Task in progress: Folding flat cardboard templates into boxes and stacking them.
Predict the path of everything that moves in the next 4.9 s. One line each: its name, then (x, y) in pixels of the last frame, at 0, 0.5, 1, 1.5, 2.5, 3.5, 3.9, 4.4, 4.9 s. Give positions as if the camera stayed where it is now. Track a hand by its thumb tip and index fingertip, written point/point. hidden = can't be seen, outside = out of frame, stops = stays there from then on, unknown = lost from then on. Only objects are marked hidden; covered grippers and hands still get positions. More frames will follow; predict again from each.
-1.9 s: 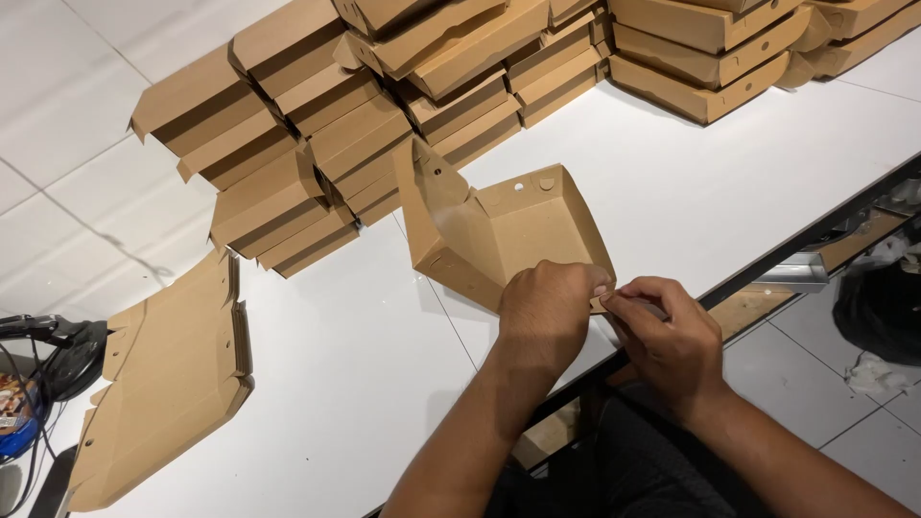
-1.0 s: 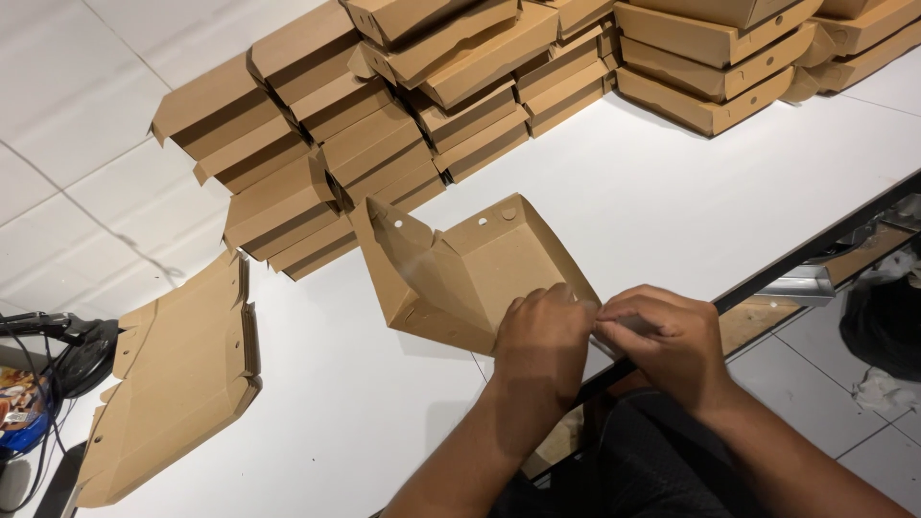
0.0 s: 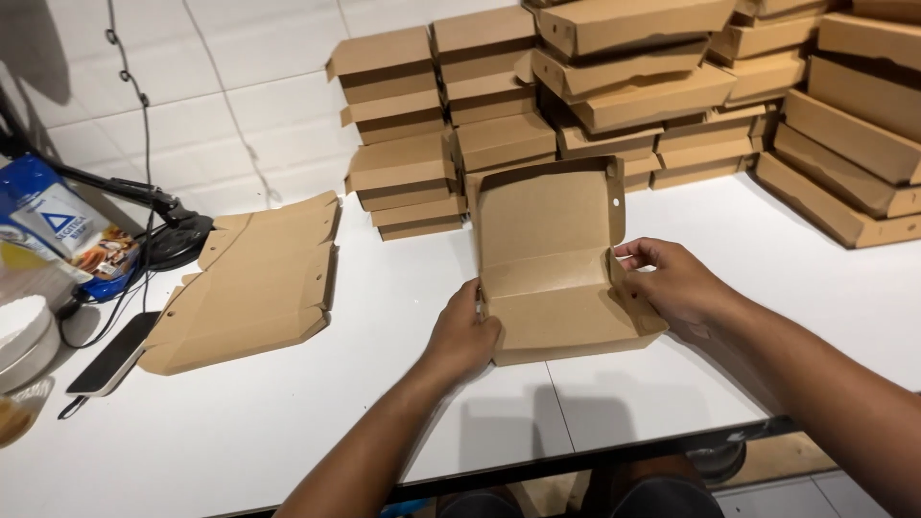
brown cardboard clamshell box: (554, 270) (541, 251) (538, 246) (542, 265) (537, 257) (521, 239) (519, 241) (527, 220) (512, 225)
left hand: (496, 323)/(486, 278) (487, 290)/(484, 268) (478, 283)/(462, 235) (456, 254)/(472, 231) (493, 270)/(461, 235) (553, 320)/(479, 220) (581, 329)/(507, 227) (554, 291)/(543, 245) (555, 292)/(522, 247)
right hand: (621, 290)/(606, 260) (613, 265)/(590, 244) (598, 259)/(578, 231) (611, 242)/(593, 228) (595, 265)/(594, 230) (564, 285)/(562, 228) (554, 272)/(534, 222) (580, 248)/(549, 277) (560, 285)/(527, 246)

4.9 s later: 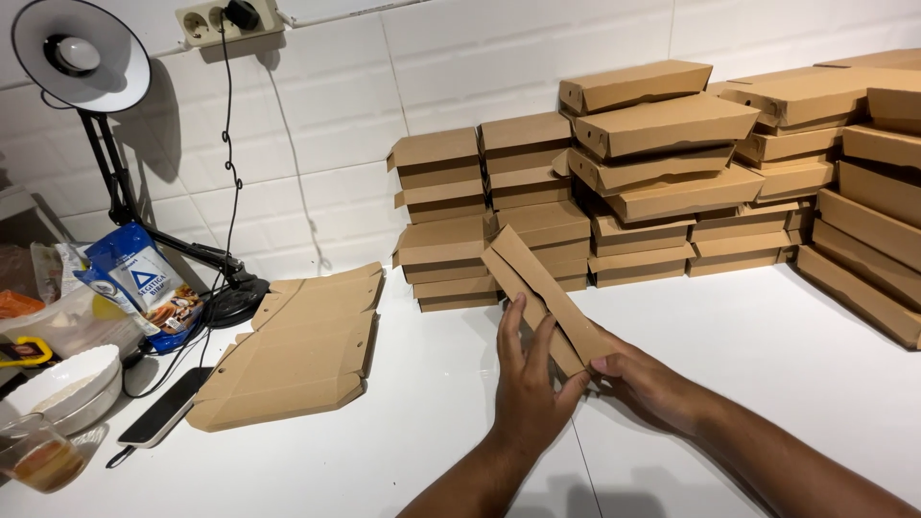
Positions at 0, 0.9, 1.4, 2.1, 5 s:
brown cardboard clamshell box: (545, 299) (562, 346) (551, 365) (551, 368) hidden
left hand: (587, 366)/(554, 320) (512, 346)/(504, 333) (483, 330)/(473, 320) (445, 311)/(485, 308) (472, 309)/(467, 299)
right hand: (592, 360)/(560, 320) (602, 391)/(589, 320) (603, 419)/(580, 313) (605, 424)/(586, 302) (694, 400)/(678, 377)

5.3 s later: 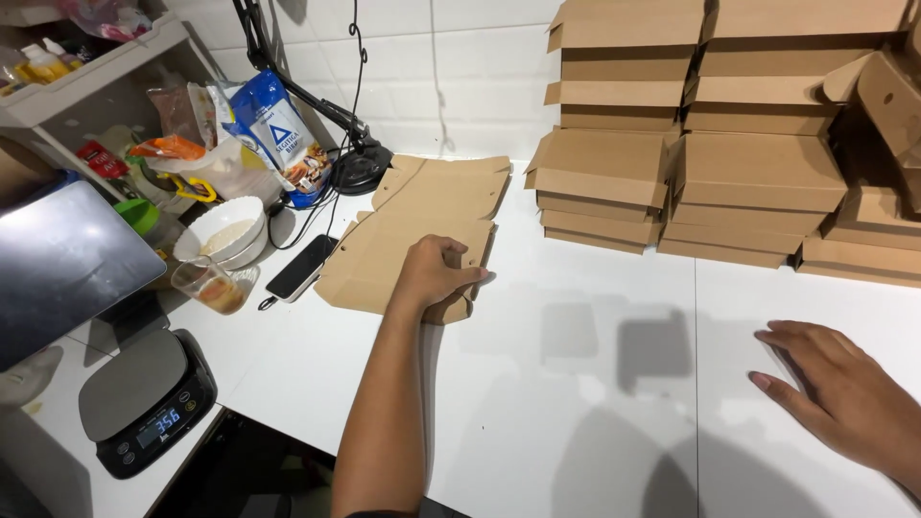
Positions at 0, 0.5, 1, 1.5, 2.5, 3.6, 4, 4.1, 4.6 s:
brown die-cut cardboard box template: (422, 230) (418, 233) (413, 230) (396, 211) (727, 493) (743, 441) (737, 431) (737, 420) (736, 411)
left hand: (490, 274)/(463, 255) (446, 256)/(426, 269) (426, 243)/(423, 264) (394, 222)/(396, 244) outside (604, 492)/(595, 448) (634, 504)/outside (639, 500)/(649, 504) (643, 496)/(648, 486)
right hand: (763, 382)/(761, 339) (769, 386)/(760, 343) (766, 390)/(757, 347) (767, 394)/(757, 349) outside outside outside outside outside

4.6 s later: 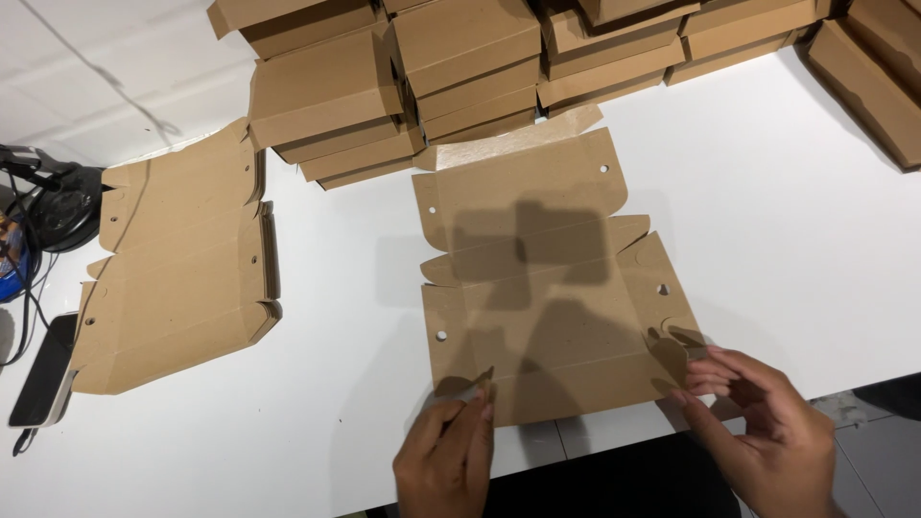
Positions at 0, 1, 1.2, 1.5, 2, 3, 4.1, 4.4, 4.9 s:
brown die-cut cardboard box template: (541, 273) (493, 278) (488, 282) (510, 302) (516, 301) (517, 296) (521, 283) (510, 253) (483, 247)
left hand: (483, 404)/(483, 393) (544, 378)/(546, 370) (532, 378)/(538, 380) (558, 384)/(559, 379) (584, 396)/(589, 395) (613, 422)/(611, 428) (582, 386)/(600, 393) (638, 314)/(621, 322) (577, 316)/(601, 307)
right hand: (681, 402)/(713, 353) (583, 415)/(563, 400) (599, 417)/(564, 401) (611, 430)/(594, 409) (607, 421)/(599, 401) (637, 429)/(622, 424) (672, 376)/(652, 343) (682, 316)/(674, 306) (665, 305)/(641, 283)

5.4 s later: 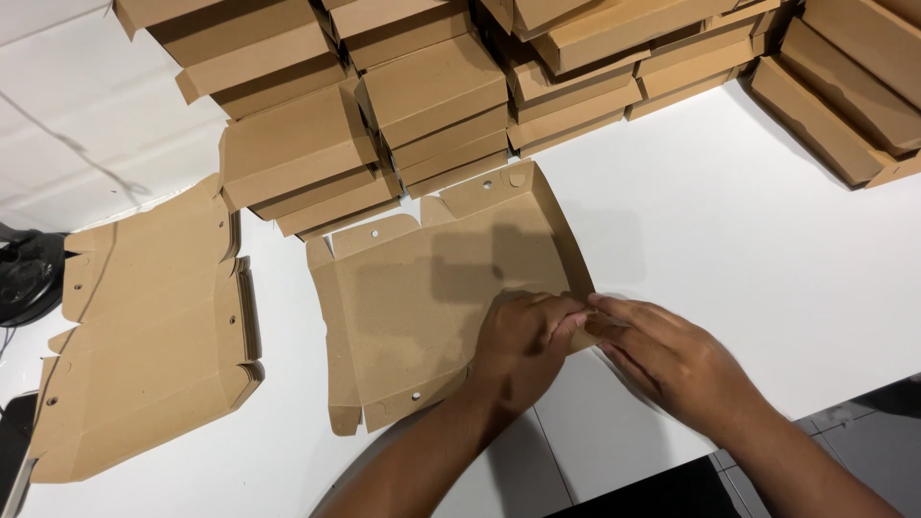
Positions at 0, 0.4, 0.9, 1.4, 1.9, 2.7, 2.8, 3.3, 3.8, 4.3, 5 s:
brown die-cut cardboard box template: (449, 295) (449, 297) (459, 309) (459, 306) (447, 313) (463, 308) (476, 305) (538, 299) (553, 290) (566, 279) (574, 272)
left hand: (576, 317)/(576, 329) (587, 303)/(592, 321) (594, 313)/(575, 351) (589, 325)/(607, 319) (592, 335)/(597, 340) (576, 416)/(570, 331) (540, 443)/(533, 346) (442, 464)/(425, 395) (561, 449)/(547, 450) (531, 393)/(522, 410) (535, 385)/(558, 380)
right hand: (606, 344)/(598, 326) (599, 328)/(602, 335) (616, 331)/(620, 348) (618, 331)/(618, 349) (608, 339)/(615, 340) (633, 324)/(619, 319) (639, 320)/(631, 320) (666, 370)/(642, 360) (604, 413)/(593, 398) (560, 407)/(552, 407) (553, 405)/(569, 422)

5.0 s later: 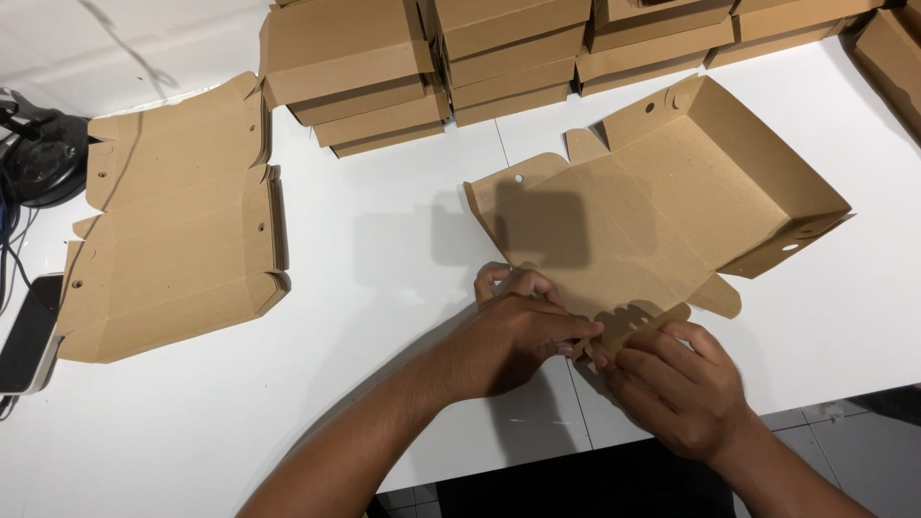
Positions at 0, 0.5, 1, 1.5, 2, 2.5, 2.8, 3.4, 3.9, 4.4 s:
brown die-cut cardboard box template: (640, 223) (640, 221) (629, 216) (627, 218) (625, 217) (622, 226) (577, 256) (505, 263) (453, 243) (437, 243)
left hand: (572, 336)/(600, 334) (567, 332)/(597, 350) (578, 348)/(590, 350) (583, 359)/(595, 352) (587, 349)/(591, 366) (574, 361)/(600, 339) (621, 458)/(619, 392) (571, 374)/(567, 346) (553, 321)/(532, 312) (568, 285)/(563, 272)
right hand: (598, 356)/(613, 375) (588, 351)/(605, 366) (603, 356)/(615, 357) (604, 351)/(610, 359) (596, 355)/(609, 362) (594, 375)/(599, 358) (647, 424)/(636, 397) (689, 232)/(628, 188) (617, 279)/(602, 269) (595, 292)/(578, 278)

